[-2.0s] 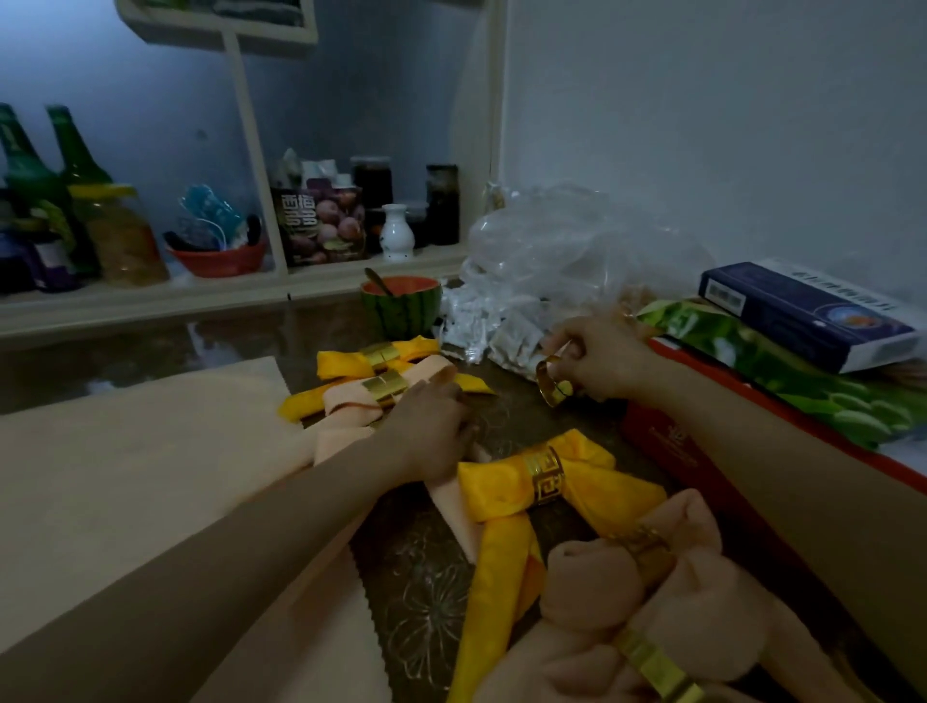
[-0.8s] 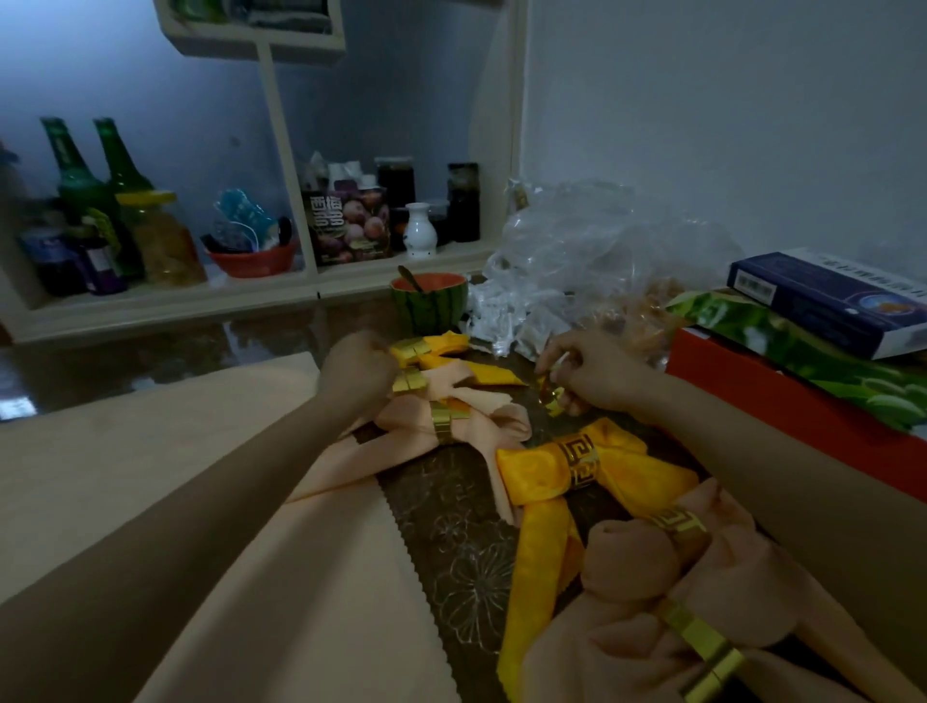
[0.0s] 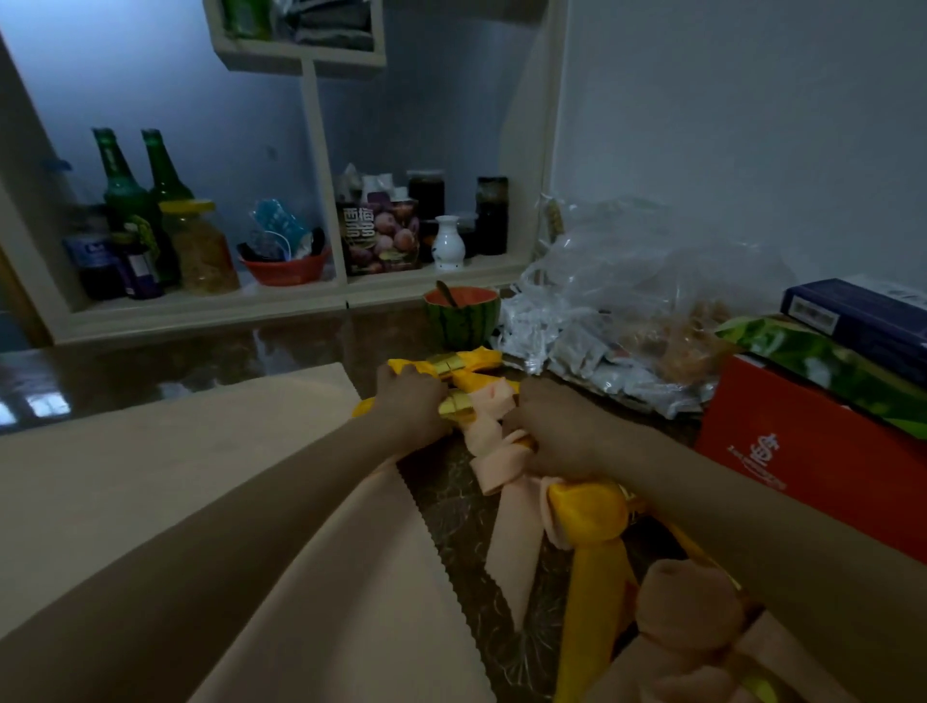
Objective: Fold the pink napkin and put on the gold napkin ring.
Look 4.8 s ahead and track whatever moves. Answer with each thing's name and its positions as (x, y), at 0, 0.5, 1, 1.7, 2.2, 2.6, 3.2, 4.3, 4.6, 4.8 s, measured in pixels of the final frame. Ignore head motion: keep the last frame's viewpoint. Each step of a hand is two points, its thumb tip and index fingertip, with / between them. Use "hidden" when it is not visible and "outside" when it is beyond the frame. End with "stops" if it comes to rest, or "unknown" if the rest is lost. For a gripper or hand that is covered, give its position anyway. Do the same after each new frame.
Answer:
thin gold napkin ring: hidden hidden (530, 402) (648, 447) (795, 504) (822, 509) (876, 520) hidden hidden hidden
yellow napkin bow with plain ring: (449, 365) (459, 368) (470, 364) (454, 371) stops
pink napkin bow with plain ring: (455, 404) (485, 392) stops
pink napkin bow with plain ring: (510, 452) (538, 446) (523, 418) (563, 398) (549, 392) stops
yellow napkin bow with patterned ring: (616, 510) (616, 510) (616, 510) (539, 443) stops
pink napkin bow with patterned ring: (717, 602) (717, 602) (717, 602) (717, 602) (726, 561) (613, 503) (602, 500) stops
pink napkin bow with plain ring: (753, 684) (753, 684) (753, 684) (753, 684) (753, 684) (681, 609) (657, 608) stops
left hand: (459, 417)/(441, 401) (467, 381)/(456, 350) (457, 357)/(444, 342) (541, 452)/(537, 398) (734, 583)/(690, 525) (608, 485)/(585, 466) outside unknown
right hand: (514, 453)/(497, 432) (534, 429)/(492, 404) (511, 407)/(493, 372) (704, 395)/(651, 386) (735, 505)/(703, 485) (711, 602)/(691, 559) (838, 491)/(825, 493) outside outside outside

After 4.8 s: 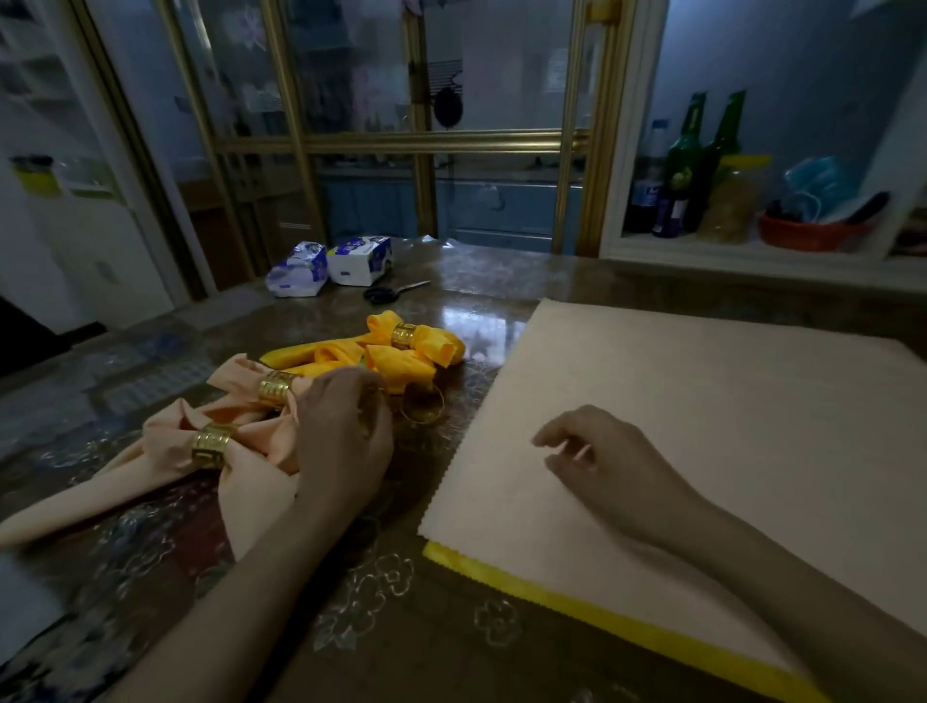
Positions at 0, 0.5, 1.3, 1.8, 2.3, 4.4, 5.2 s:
pink napkin: (710, 428) (710, 428) (661, 416) (650, 435) (639, 455) (646, 553) (649, 538)
left hand: (378, 397)/(381, 384) outside/(921, 616) outside unknown
right hand: (537, 445)/(517, 437) outside outside outside outside outside/(823, 618) (743, 612)/(723, 521)

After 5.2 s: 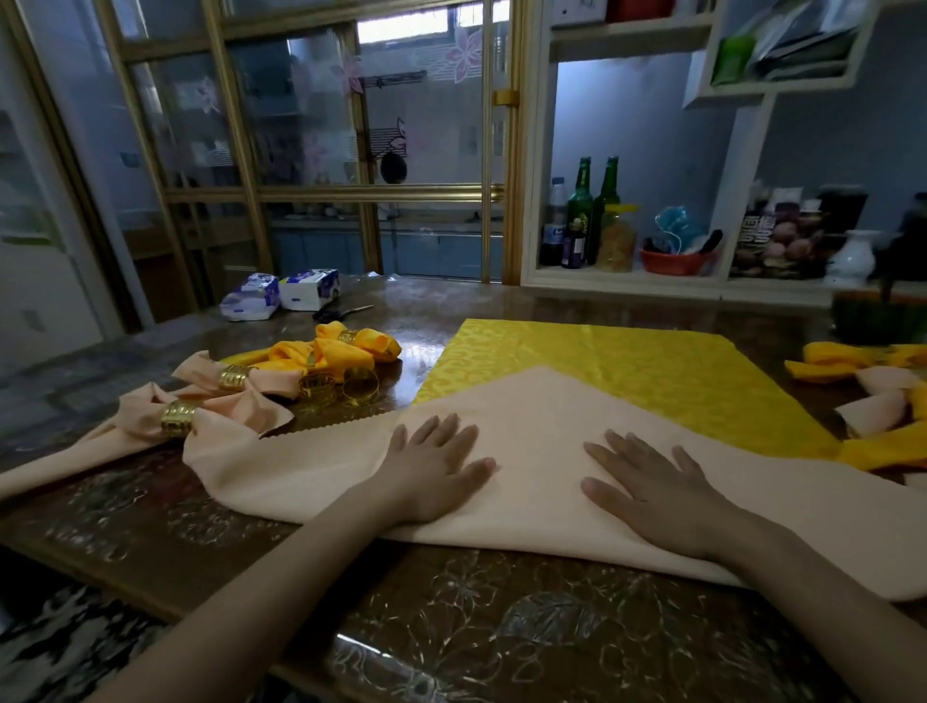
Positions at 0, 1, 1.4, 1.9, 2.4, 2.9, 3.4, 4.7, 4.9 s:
pink napkin: (539, 467) (579, 470) (570, 469) (582, 469) (582, 469) (582, 469) (538, 478) (539, 488) (539, 495)
left hand: (489, 458)/(476, 423) (628, 468)/(610, 432) (644, 464)/(620, 428) (666, 502)/(646, 449) (614, 472)/(605, 443) (377, 471)/(386, 443) (512, 385)/(495, 376) (519, 381)/(530, 384) (525, 387)/(525, 391)
right hand: (580, 477)/(581, 437) (857, 479)/(883, 494) outside (740, 531)/(724, 477) (626, 483)/(603, 439) (559, 496)/(561, 454) (574, 398)/(571, 381) (586, 362)/(579, 363) (572, 391)/(563, 382)

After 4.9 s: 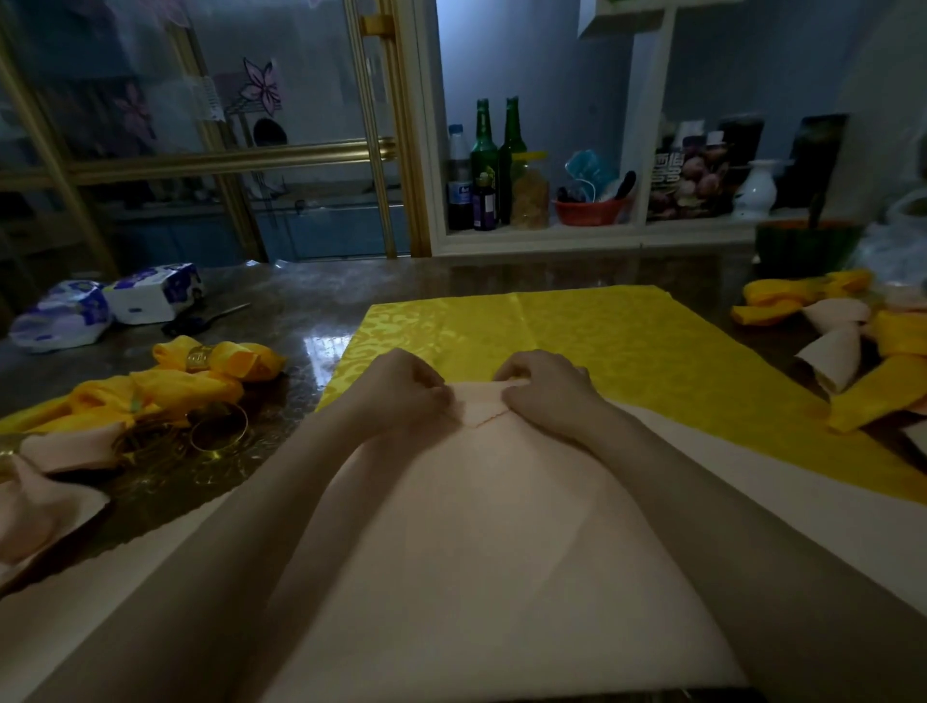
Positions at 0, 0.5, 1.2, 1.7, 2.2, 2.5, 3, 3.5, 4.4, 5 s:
pink napkin: (485, 536) (480, 536) (488, 538) (478, 539) (482, 543) (493, 540) (474, 549) (467, 538) (482, 557) (476, 550)
left hand: (447, 392)/(449, 395) (448, 397)/(449, 388) (459, 392)/(466, 385) (458, 395)/(457, 402) (449, 405)/(447, 396) (459, 412)/(448, 408) (461, 428)/(456, 414) (431, 397)/(444, 386) (454, 443)/(453, 428) (453, 451)/(446, 431)
right hand: (506, 386)/(493, 376) (509, 380)/(495, 374) (498, 390)/(493, 374) (495, 386)/(499, 398) (494, 403)/(488, 398) (494, 406)/(501, 420) (486, 404)/(479, 389) (508, 409)/(490, 419) (511, 440)/(513, 444) (522, 440)/(505, 434)

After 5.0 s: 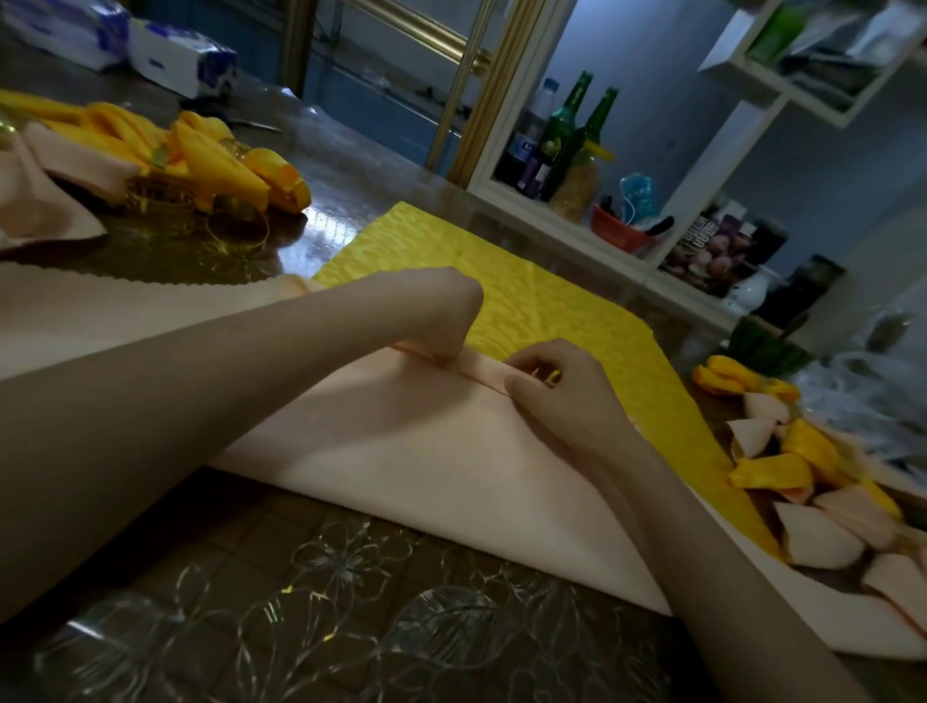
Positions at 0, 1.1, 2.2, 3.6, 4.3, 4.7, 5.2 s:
pink napkin: (435, 442) (460, 426) (483, 441) (500, 472) (535, 506) (563, 511) (598, 520)
left hand: (448, 357)/(449, 338) (481, 374)/(478, 369) (492, 407)/(488, 380) (502, 479)/(495, 439) (513, 499)/(526, 448) (547, 483)/(497, 440) (566, 498)/(585, 506)
right hand: (510, 377)/(498, 366) (528, 402)/(512, 391) (525, 426)/(525, 402) (525, 474)/(535, 455) (536, 582)/(551, 458) (614, 522)/(593, 469) (763, 600)/(747, 529)

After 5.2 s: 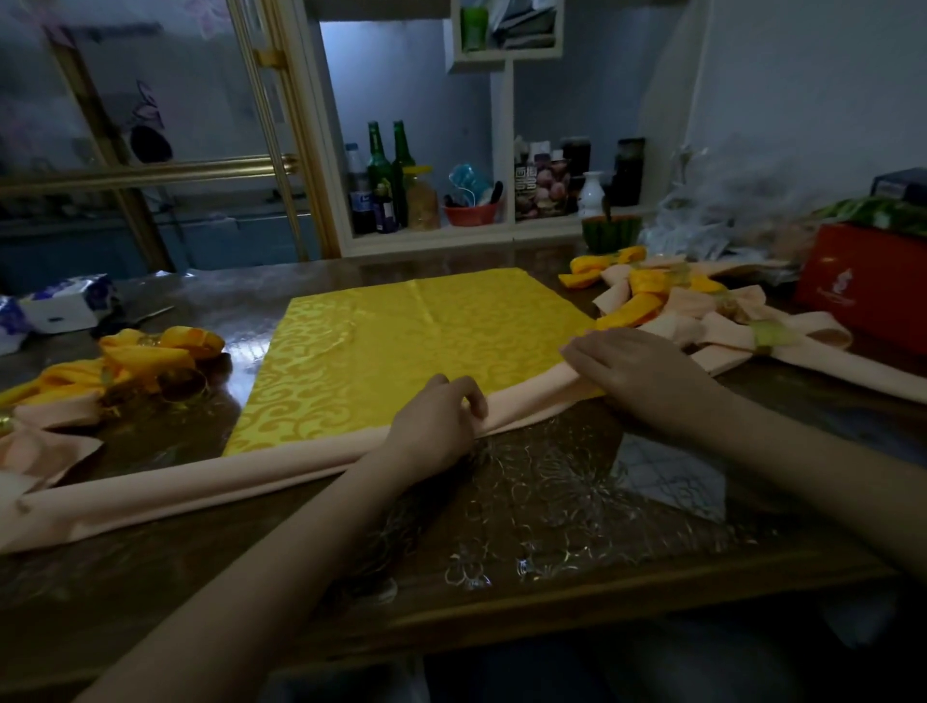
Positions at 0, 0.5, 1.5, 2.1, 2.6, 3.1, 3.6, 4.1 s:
pink napkin: (500, 410) (488, 421) (440, 486) (406, 449) (404, 423) (409, 398) (432, 424) (424, 432)
left hand: (467, 409)/(483, 406) (461, 420)/(496, 404) (473, 428)/(467, 441) (352, 430)/(355, 432) (353, 407)/(311, 419) (365, 365)/(360, 364) (395, 402)/(397, 401) (157, 423)/(144, 406)
right hand: (621, 391)/(585, 358) (509, 376)/(491, 351) (423, 455)/(429, 474) (439, 444)/(439, 431) (447, 400)/(435, 393) (446, 402)/(426, 415) (438, 421)/(444, 424) (428, 433)/(440, 424)

